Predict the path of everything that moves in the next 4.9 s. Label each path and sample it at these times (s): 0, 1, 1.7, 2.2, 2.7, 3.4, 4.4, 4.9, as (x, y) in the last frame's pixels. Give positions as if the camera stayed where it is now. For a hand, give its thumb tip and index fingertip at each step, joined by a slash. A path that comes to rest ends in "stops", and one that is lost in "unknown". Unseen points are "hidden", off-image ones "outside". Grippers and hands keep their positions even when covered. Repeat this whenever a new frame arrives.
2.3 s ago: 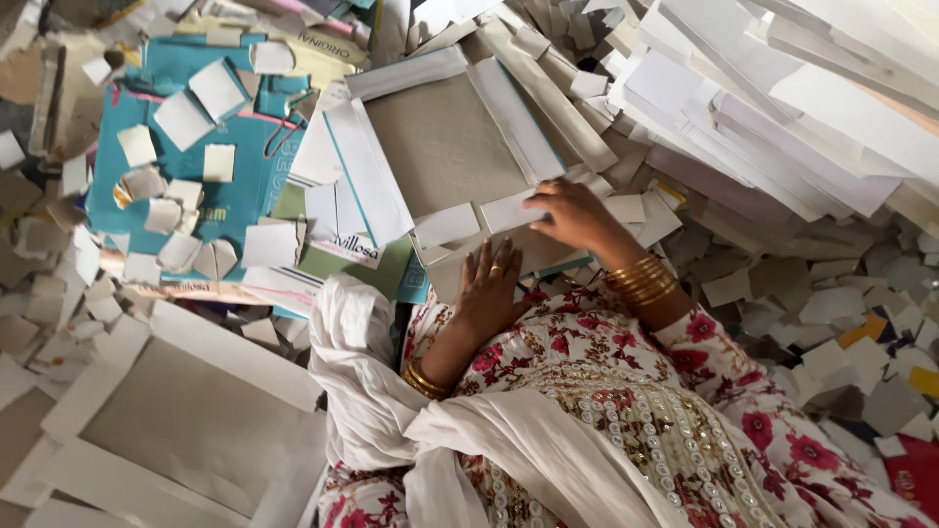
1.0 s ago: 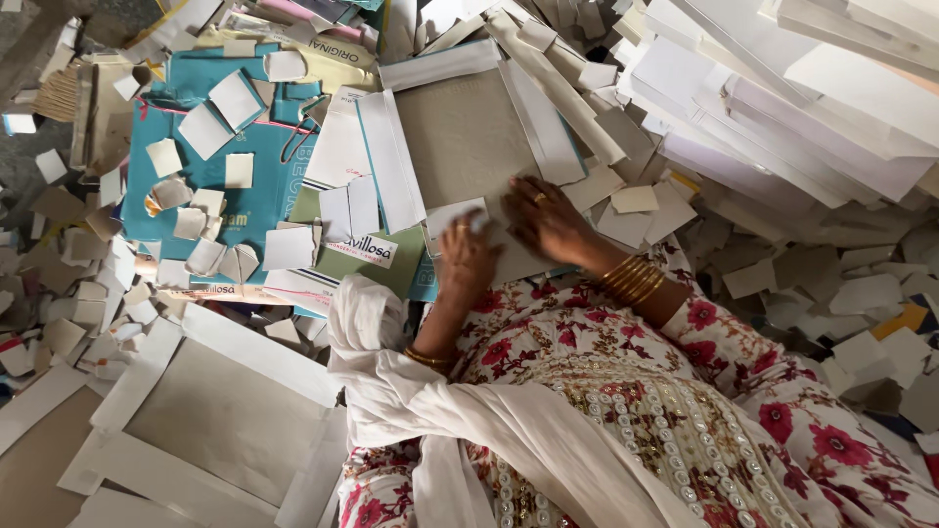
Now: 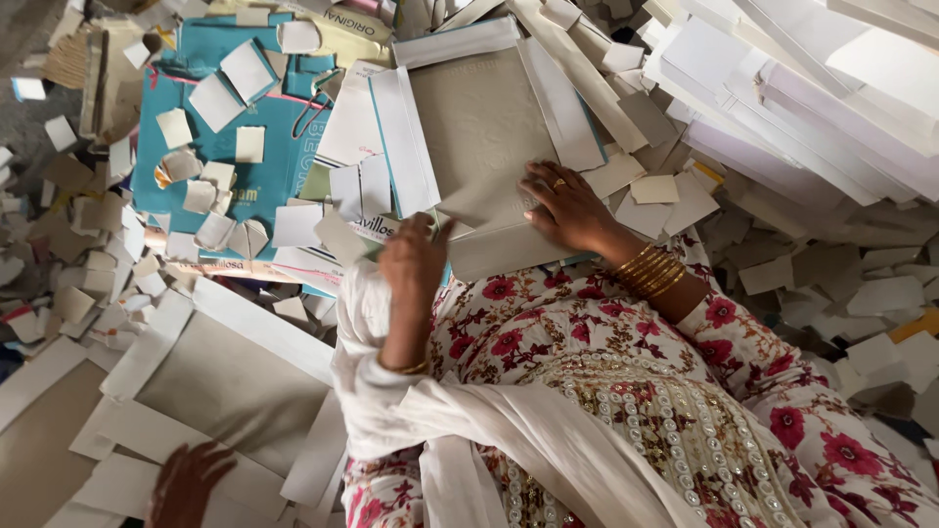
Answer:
flat cardboard box blank with white and teal flaps: (481, 135) (496, 125) (505, 135) (498, 130) (503, 132) (498, 130) (484, 120) (499, 121)
left hand: (451, 218)/(414, 211) (443, 221)/(434, 212) (458, 214)/(454, 231) (444, 227)/(435, 213) (451, 226)/(442, 222) (458, 236)/(443, 226) (440, 227)/(435, 225) (408, 211)/(343, 193)
right hand: (532, 215)/(525, 181) (514, 215)/(507, 197) (460, 235)/(448, 201) (460, 241)/(450, 205) (464, 242)/(454, 206) (468, 248)/(457, 215) (467, 214)/(445, 199) (479, 212)/(460, 198)

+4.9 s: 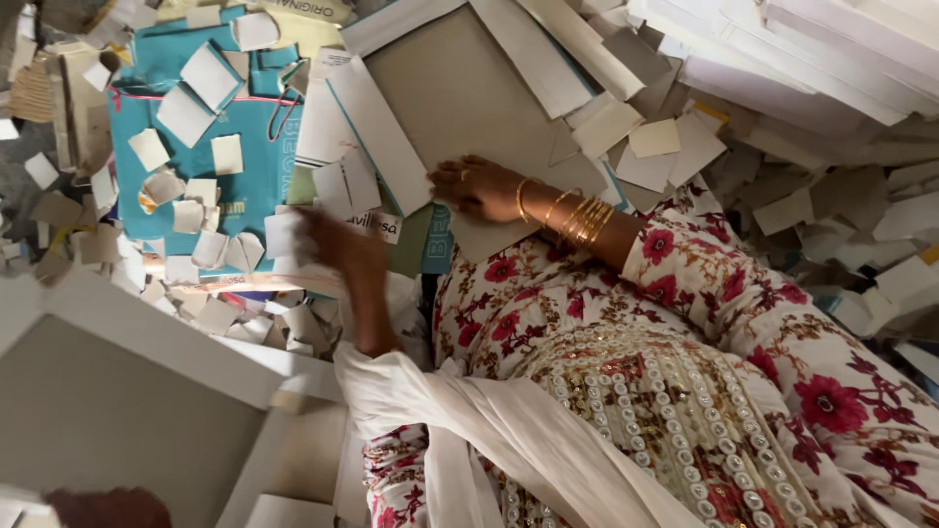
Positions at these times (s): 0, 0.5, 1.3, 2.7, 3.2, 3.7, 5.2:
flat cardboard box blank with white and teal flaps: (462, 100) (447, 112) stops
left hand: (386, 212)/(315, 206) (511, 224)/(477, 188) (542, 236)/(524, 189) (555, 228)/(544, 148) (553, 228)/(546, 147) (557, 232)/(547, 151) (560, 220)/(545, 150)
right hand: (458, 200)/(436, 189) (535, 167)/(569, 130) (565, 146)/(562, 137) (577, 167)/(581, 139) (562, 144)/(565, 145) (578, 165)/(573, 160) (592, 209)/(594, 214)

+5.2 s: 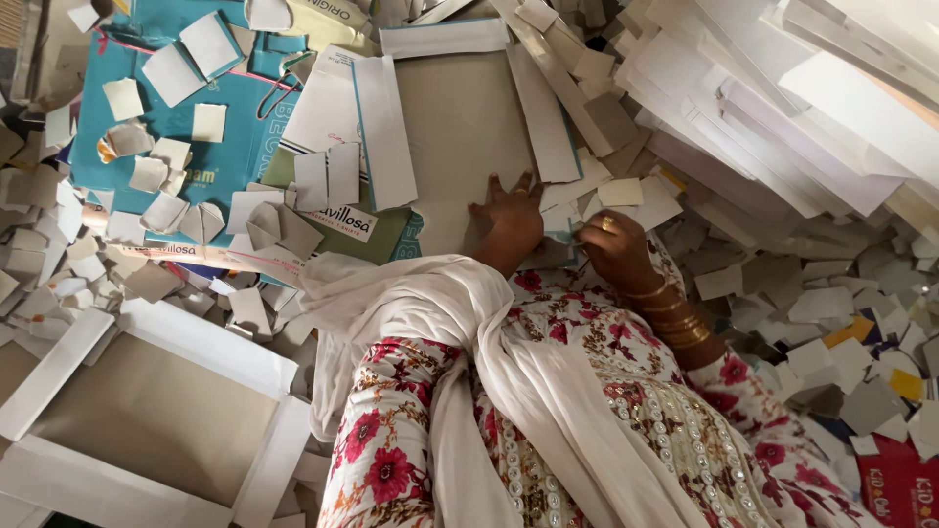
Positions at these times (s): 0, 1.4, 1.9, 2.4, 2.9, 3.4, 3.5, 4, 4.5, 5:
flat cardboard box blank with white and teal flaps: (462, 132) (473, 156) (411, 132) (456, 133) (452, 131) (473, 130) (470, 123) stops
left hand: (542, 246)/(538, 181) (479, 271)/(504, 252) (270, 206)/(244, 159) (485, 224)/(476, 179) (469, 196)/(448, 220) (495, 229)/(481, 206) (505, 251)/(486, 206) (486, 225)/(487, 209) (469, 227)/(455, 202) (455, 236)/(443, 231)
right hand: (578, 237)/(579, 241) (577, 204)/(559, 139) (603, 176)/(580, 144) (504, 253)/(483, 217) (537, 247)/(534, 243) (515, 227)/(527, 195) (516, 224)/(521, 196) (501, 235)/(494, 222) (481, 242)/(468, 213) (479, 248)/(458, 232)

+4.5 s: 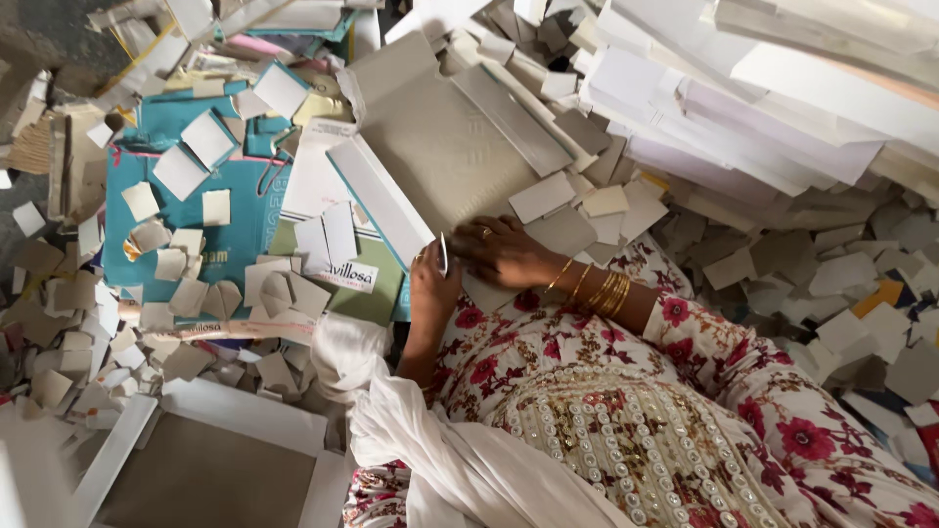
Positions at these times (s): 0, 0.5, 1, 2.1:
left hand: (457, 259)/(439, 237) (445, 270)/(434, 267) (447, 269)/(434, 269) (442, 280)/(437, 257)
right hand: (470, 271)/(453, 246) (469, 278)/(446, 266) (461, 272)/(438, 262) (468, 268)/(458, 263)

